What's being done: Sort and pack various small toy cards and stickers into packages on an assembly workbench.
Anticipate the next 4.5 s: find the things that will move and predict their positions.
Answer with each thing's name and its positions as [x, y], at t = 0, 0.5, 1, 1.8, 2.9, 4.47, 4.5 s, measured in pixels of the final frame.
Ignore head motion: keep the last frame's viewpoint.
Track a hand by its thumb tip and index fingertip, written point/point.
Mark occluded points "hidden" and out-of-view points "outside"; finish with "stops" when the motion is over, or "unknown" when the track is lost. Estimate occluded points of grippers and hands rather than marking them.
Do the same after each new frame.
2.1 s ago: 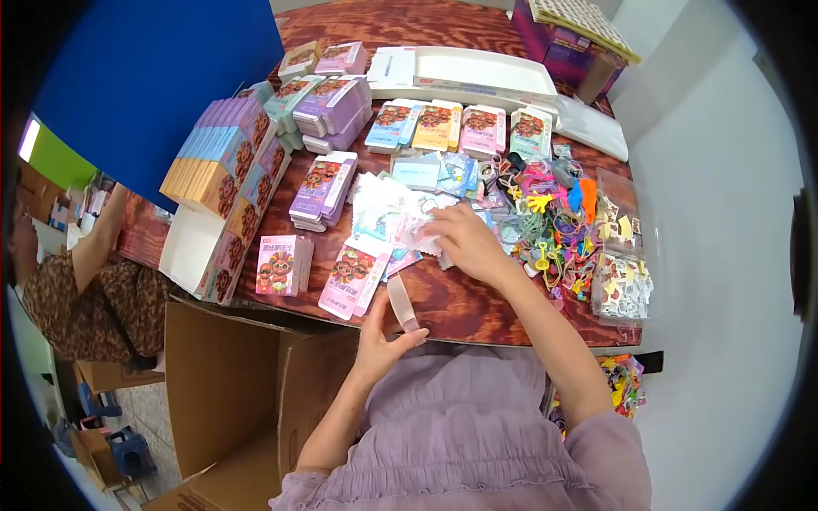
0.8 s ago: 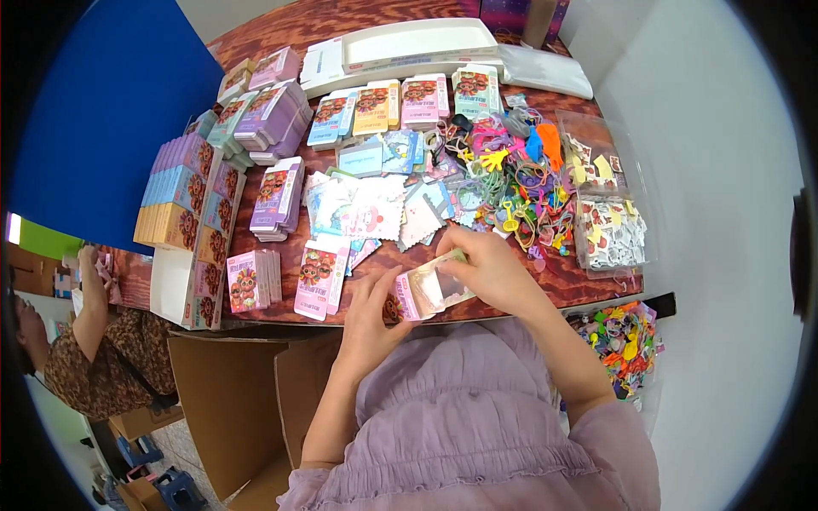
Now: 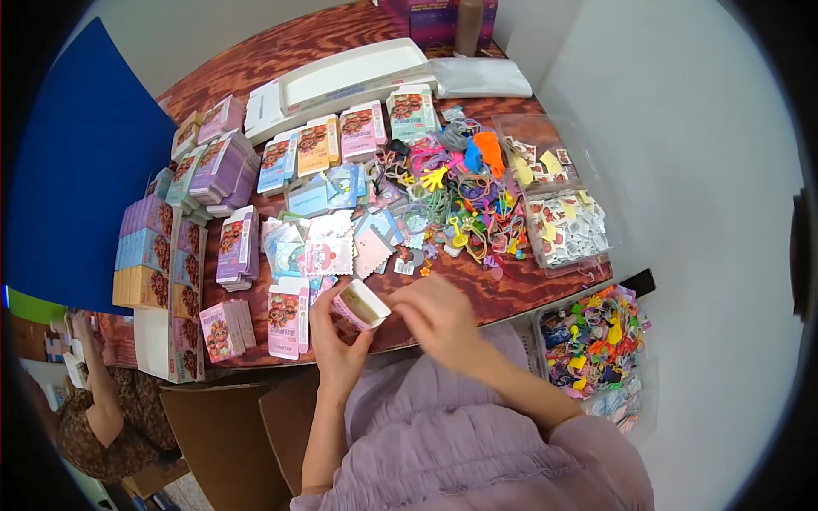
pink cartoon carton: [358, 308] [353, 302] [353, 304] [386, 301] [390, 310] [381, 298] [381, 297]
pale yellow elastic band: hidden hidden [481, 245] [400, 282] hidden hidden hidden
small yellow plastic toy: [459, 234] [459, 234] [459, 234] [459, 234] [461, 246] [383, 296] [383, 296]
left hand: [369, 329]/[341, 291] [371, 317]/[330, 289] [368, 320]/[329, 291] [396, 321]/[361, 286] [406, 335]/[374, 293] [396, 314]/[361, 279] [396, 314]/[361, 279]
right hand: [401, 307]/[398, 297] [474, 246]/[481, 244] [489, 223]/[485, 227] [398, 274]/[400, 265] [467, 228]/[471, 222] [608, 215]/[608, 214] [607, 217]/[607, 215]

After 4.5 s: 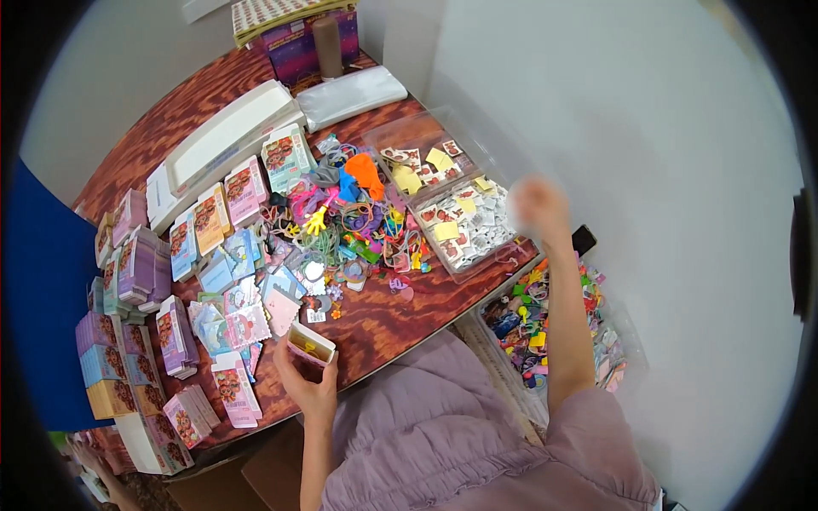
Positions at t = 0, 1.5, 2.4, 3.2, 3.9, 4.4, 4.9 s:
pink cartoon carton: [309, 347] [304, 357] [330, 391] [335, 388] [332, 391] [332, 396] [339, 402]
small white sticker: [513, 210] [307, 342] hidden hidden hidden hidden hidden
left hand: [329, 359]/[285, 337] [332, 366]/[285, 347] [339, 390]/[314, 362] [345, 391]/[306, 355] [343, 393]/[302, 358] [343, 392]/[309, 359] [345, 390]/[331, 364]
right hand: [514, 195]/[514, 192] [321, 351]/[315, 341] [352, 352]/[339, 348] [341, 351]/[342, 348] [338, 351]/[339, 347] [354, 363]/[343, 359] [359, 368]/[346, 363]

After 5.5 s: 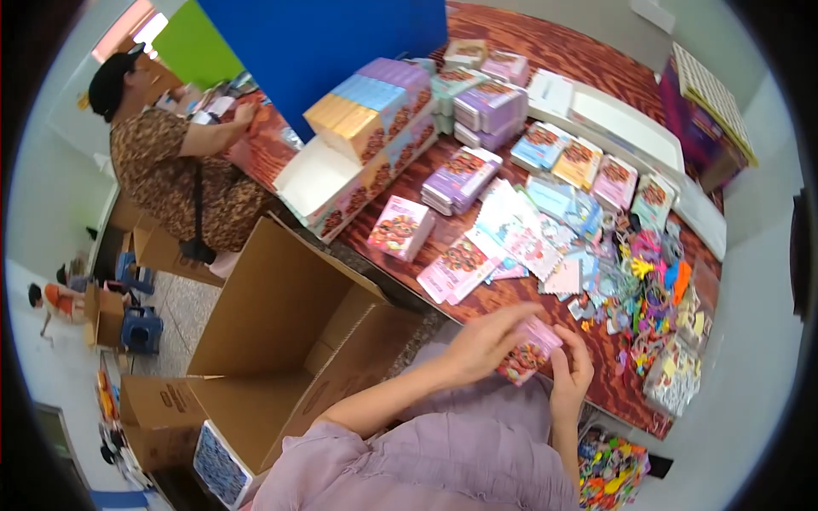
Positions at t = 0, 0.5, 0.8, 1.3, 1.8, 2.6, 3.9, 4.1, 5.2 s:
pink cartoon carton: [528, 351] [402, 216] [415, 214] [400, 212] stops
pink cartoon carton: [459, 267] [459, 267] [459, 267] [459, 267] [459, 267] [517, 340] [532, 354] [533, 359] [530, 379]
left hand: [525, 335]/[536, 313] [394, 199]/[388, 179] [434, 249]/[414, 202] [417, 244]/[392, 196] [449, 265]/[441, 228] [513, 343]/[512, 290] [517, 353]/[535, 322] [516, 354]/[535, 328] [522, 372]/[553, 333]
right hand: [557, 347]/[558, 330] [533, 341]/[528, 335] [534, 341]/[530, 336] [531, 340]/[529, 335] [529, 342]/[527, 335] [542, 336]/[541, 325] [559, 346]/[567, 339] [553, 349]/[555, 345] [558, 368]/[559, 354]

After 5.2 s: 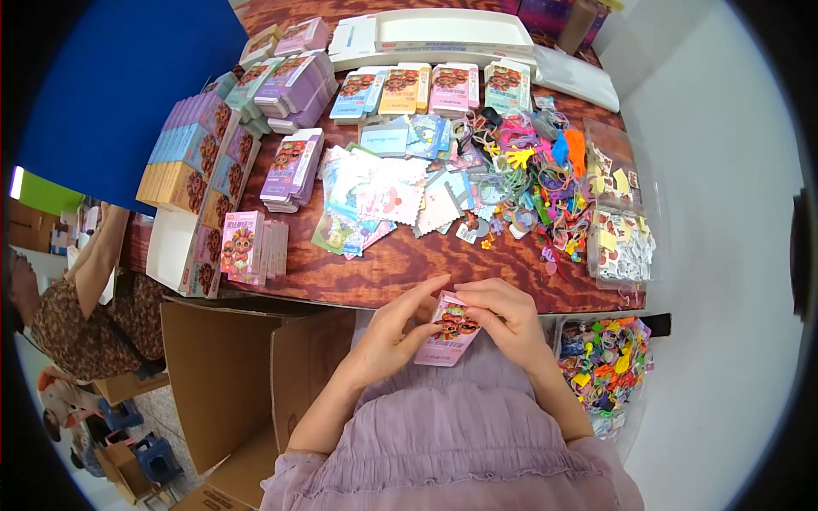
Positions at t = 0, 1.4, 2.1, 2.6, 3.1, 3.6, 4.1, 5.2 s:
pink cartoon carton: [450, 330] [432, 340] [435, 342] [437, 343] [436, 342] [429, 354] [447, 328] [393, 290]
left hand: [437, 328]/[444, 276] [419, 333]/[427, 297] [422, 334]/[426, 299] [425, 335]/[427, 299] [424, 333]/[425, 299] [412, 346]/[407, 311] [426, 328]/[423, 290] [415, 308]/[372, 254]
right hand: [470, 307]/[462, 293] [528, 437]/[530, 439] [520, 453]/[521, 455] [513, 453]/[514, 454] [509, 452]/[510, 453] [517, 436]/[518, 437] [539, 404]/[544, 405] [410, 278]/[403, 279]

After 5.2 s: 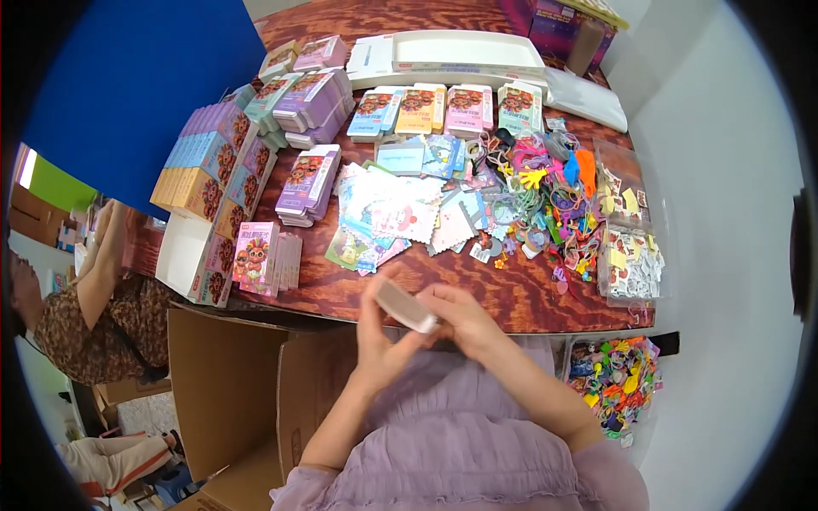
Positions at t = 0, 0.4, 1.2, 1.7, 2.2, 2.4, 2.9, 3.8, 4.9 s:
pink cartoon carton: [406, 308] [373, 293] [429, 292] [437, 304] [454, 289] [424, 283] [442, 295] [424, 297] [432, 297]
pink cartoon card: hidden [410, 218] [473, 289] [471, 301] [468, 284] [428, 281] [445, 294] [428, 296] [436, 296]
left hand: [428, 325]/[387, 270] [388, 316]/[351, 278] [425, 320]/[408, 271] [425, 328]/[420, 279] [445, 316]/[438, 265] [426, 313]/[414, 261] [434, 326]/[430, 272] [423, 330]/[410, 276] [430, 331]/[418, 276]
right hand: [424, 296]/[416, 297] [425, 233]/[433, 203] [488, 284]/[481, 272] [470, 292]/[473, 272] [477, 293]/[488, 245] [601, 267]/[599, 263] [640, 268]/[642, 264] [643, 259]/[639, 264] [610, 264]/[611, 256]

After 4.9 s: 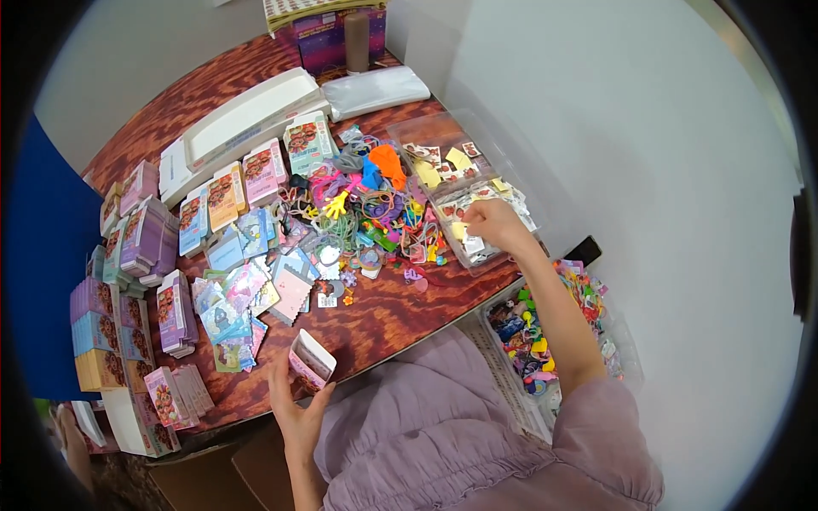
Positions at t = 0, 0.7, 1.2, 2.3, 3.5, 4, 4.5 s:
pink cartoon carton: [311, 360] [359, 340] [342, 355] [345, 354] [295, 373] stops
yellow and white stickers: [460, 229] [422, 295] [338, 340] hidden hidden hidden hidden
left hand: [329, 388]/[287, 350] [367, 369]/[328, 329] [362, 374]/[319, 340] [366, 377]/[314, 345] [303, 402]/[262, 367] [304, 397]/[260, 365] [310, 395]/[266, 360]
right hand: [467, 230]/[466, 222] [416, 284]/[411, 270] [338, 337]/[340, 331] [358, 348]/[349, 318] [355, 312]/[356, 312] [353, 229]/[358, 231] [358, 272]/[359, 263]

